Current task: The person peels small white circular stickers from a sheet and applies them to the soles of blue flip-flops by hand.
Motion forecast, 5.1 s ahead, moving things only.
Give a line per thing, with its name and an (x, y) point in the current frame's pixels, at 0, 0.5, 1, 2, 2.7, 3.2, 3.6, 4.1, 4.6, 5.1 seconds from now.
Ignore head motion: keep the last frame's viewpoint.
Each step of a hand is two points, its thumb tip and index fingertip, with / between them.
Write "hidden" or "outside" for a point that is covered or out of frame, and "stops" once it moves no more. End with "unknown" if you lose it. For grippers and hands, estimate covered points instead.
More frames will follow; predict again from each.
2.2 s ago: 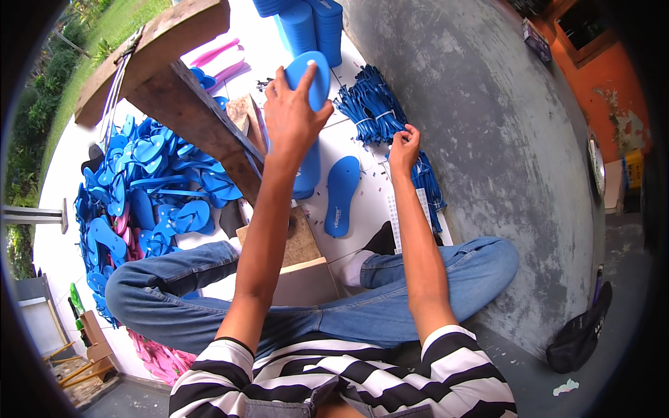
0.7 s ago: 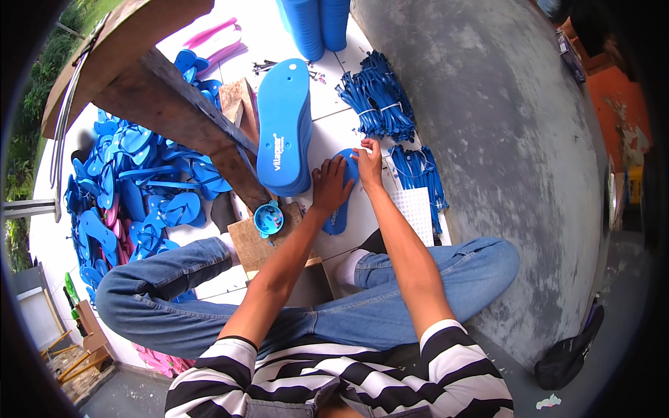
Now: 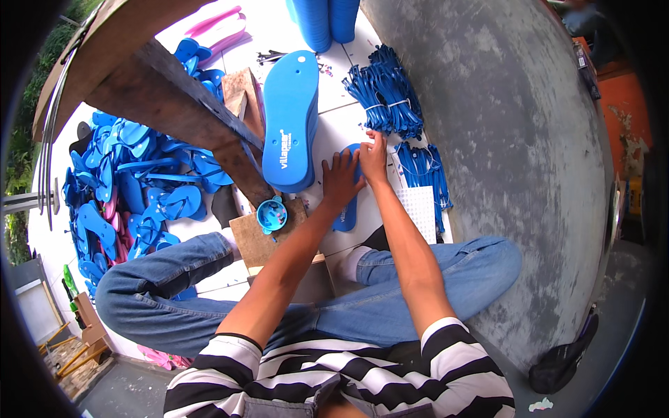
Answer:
blue flip-flop sole: (347, 190) (355, 185) (350, 163) (280, 129) (290, 118) (281, 110) (277, 109) (268, 110) stops
short stack of blue soles: (295, 132) (295, 132) (295, 132) (295, 132) (294, 128) (289, 120) (284, 120) (279, 121) stops
bundle of blue straps: (398, 102) (398, 102) (398, 102) (398, 102) (398, 102) (398, 102) (398, 102) (400, 107) (441, 124) (440, 175)
small white round sticker: (363, 151) (362, 151) (349, 129) (301, 61) (302, 56) (277, 52) (270, 52) (263, 54) stops
left hand: (364, 180)/(357, 152) (342, 177)/(338, 160) (394, 175)/(403, 172) (289, 113)/(271, 87) (277, 118)/(273, 114) (269, 115)/(270, 107) (270, 110)/(273, 108) (291, 107)/(287, 85) (382, 191)/(383, 185) (362, 219)/(364, 213)
right hand: (366, 144)/(370, 133) (355, 166)/(375, 160) (345, 174)/(370, 158) (302, 114)/(324, 94) (316, 134)/(317, 133) (305, 130)/(301, 130) (314, 125)/(319, 116) (391, 125)/(408, 114) (440, 146)/(450, 141) (438, 182)/(445, 174)

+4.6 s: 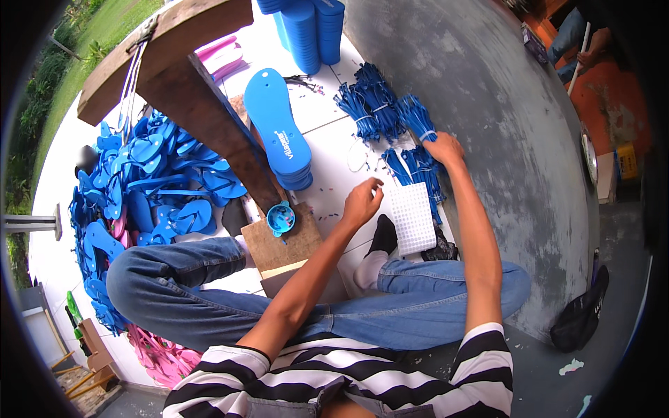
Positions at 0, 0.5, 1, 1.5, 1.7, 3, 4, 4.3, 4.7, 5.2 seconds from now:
white sticker sheet: (412, 217) (412, 217) (400, 213) (346, 176) (346, 174) (351, 176) (391, 170) (372, 171) (366, 166) (361, 153)
bundle of blue straps: (420, 123) (428, 172) (426, 174) (426, 174) (426, 174) (426, 174) hidden hidden hidden hidden
bundle of blue straps: (359, 115) (359, 115) (359, 115) (359, 115) (359, 115) (359, 123) (428, 184) (426, 180) (424, 187) (424, 187)
left hand: (376, 188)/(376, 184) (361, 221)/(362, 216) (365, 211)/(358, 200) (339, 196)/(338, 193) (342, 199)/(341, 196) (344, 196)/(344, 195) (371, 197)/(371, 193) (354, 195)/(353, 191) (350, 199)/(350, 194) (347, 191)/(348, 187)
right hand: (422, 143)/(432, 138) (427, 178)/(432, 171) (396, 184)/(394, 183) (355, 129)/(380, 103) (359, 131)/(389, 106) (354, 135)/(389, 115) (434, 197)/(451, 177) (440, 185)/(443, 190) (390, 118)/(399, 105) (376, 103)/(388, 100)

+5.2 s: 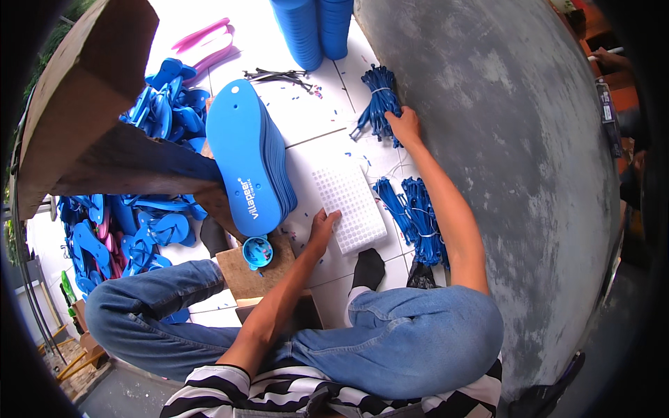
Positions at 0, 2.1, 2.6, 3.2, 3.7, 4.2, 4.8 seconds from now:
used translucent sticker sheet: hidden (377, 138) (377, 138) (377, 138) (377, 138) (382, 138) (421, 267)
bundle of blue straps: (382, 102) (446, 239) stops
small bunch of loose blue straps: (394, 208) (396, 221) (393, 233) stops
left hand: (337, 212)/(340, 206) (330, 212)/(333, 207) (331, 212)/(333, 205) (324, 213)/(325, 206) (327, 213)/(328, 206) (324, 213)/(326, 206) (332, 211)/(334, 204)
right hand: (385, 113)/(400, 110) (394, 226)/(401, 204) (384, 224)/(397, 211) (387, 175)/(402, 167) (381, 160)/(398, 153) (396, 144)/(398, 135) (446, 272)/(446, 264)

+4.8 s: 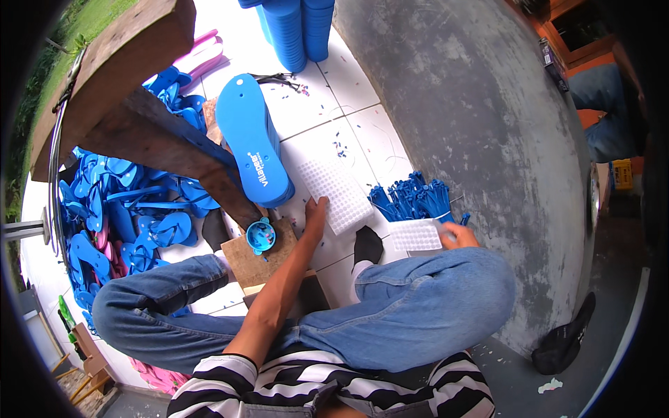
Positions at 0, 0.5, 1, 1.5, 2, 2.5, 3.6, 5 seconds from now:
white sticker sheet: (336, 194) (334, 193) (355, 161) (355, 153) (333, 196) (327, 199) stops
used translucent sticker sheet: (415, 235) (394, 249) stops
left hand: (325, 198)/(326, 193) (327, 199)/(326, 194) (350, 174)/(346, 163) (340, 174)/(338, 168) (330, 216)/(324, 208) (293, 100)/(298, 99) (220, 1)/(225, 7) (251, 6)/(257, 12)
right hand: (439, 238)/(438, 231) (433, 216)/(432, 207) (382, 154)/(393, 126) (373, 156)/(374, 147) (343, 187)/(344, 178) (347, 129)/(350, 130) outside outside

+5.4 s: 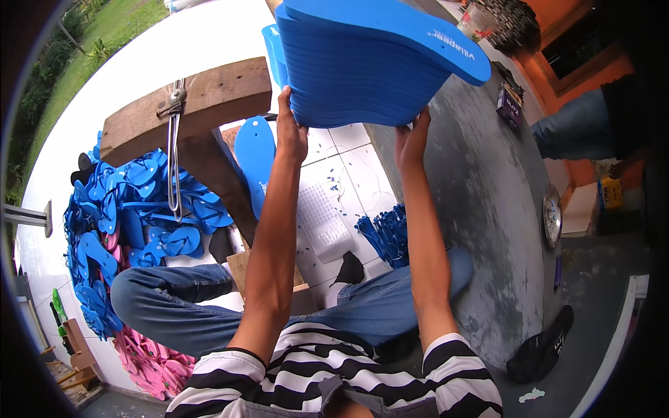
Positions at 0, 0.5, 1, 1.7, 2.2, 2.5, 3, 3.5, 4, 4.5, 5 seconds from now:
tall stack of blue soles: (366, 65) (392, 126) (376, 174) (345, 193) (345, 191) (344, 191) (346, 184) (349, 180) (348, 181) (349, 177) (344, 177)
left hand: (284, 86)/(297, 86) (309, 126)/(327, 126) (311, 147)/(328, 148) (305, 149)/(320, 153) (321, 149)/(334, 152) (323, 151)/(335, 154) (324, 154)/(335, 156) (321, 158)/(330, 153) (342, 191)/(350, 179) (328, 198)/(330, 188) (337, 207)/(333, 199)
right hand: (426, 105)/(419, 100) (438, 185)/(432, 171) (408, 223)/(405, 210) (358, 230)/(357, 222) (351, 225)/(350, 217) (348, 223)/(347, 217) (354, 220)/(354, 213) (376, 189)/(363, 182) (369, 181)/(364, 168) (365, 200)/(366, 182) (357, 221)/(357, 204)

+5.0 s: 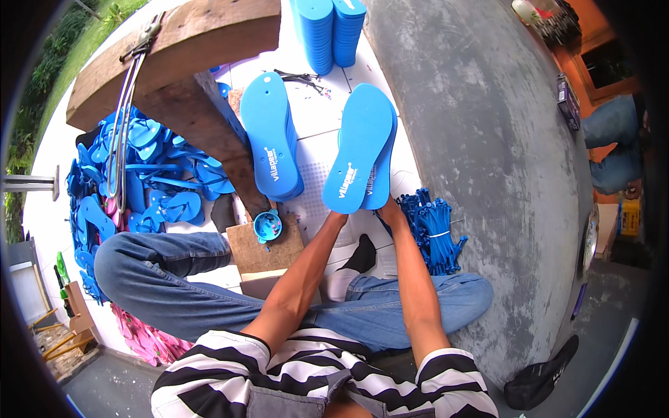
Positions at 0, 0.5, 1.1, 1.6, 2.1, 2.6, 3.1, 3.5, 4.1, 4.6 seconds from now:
white sticker sheet: (313, 195) (313, 195) (313, 195) (313, 195) (313, 195) (313, 195) (326, 218) (318, 261) (296, 263) (296, 263)
left hand: (353, 183)/(349, 172) (349, 185)/(340, 171) (315, 150)/(333, 138) (348, 162)/(336, 140) (340, 175)/(352, 179) (340, 216)/(317, 198) (323, 230)/(316, 202) (303, 270)/(313, 232) (331, 211)/(328, 201) (343, 157)/(348, 162)
right hand: (373, 199)/(375, 181) (376, 180)/(370, 169) (404, 155)/(385, 140) (396, 157)/(375, 145) (375, 179)/(372, 163) (367, 186)/(369, 168) (364, 182)/(365, 169) (364, 187)/(364, 167) (367, 184)/(368, 167) (366, 187)/(374, 164)

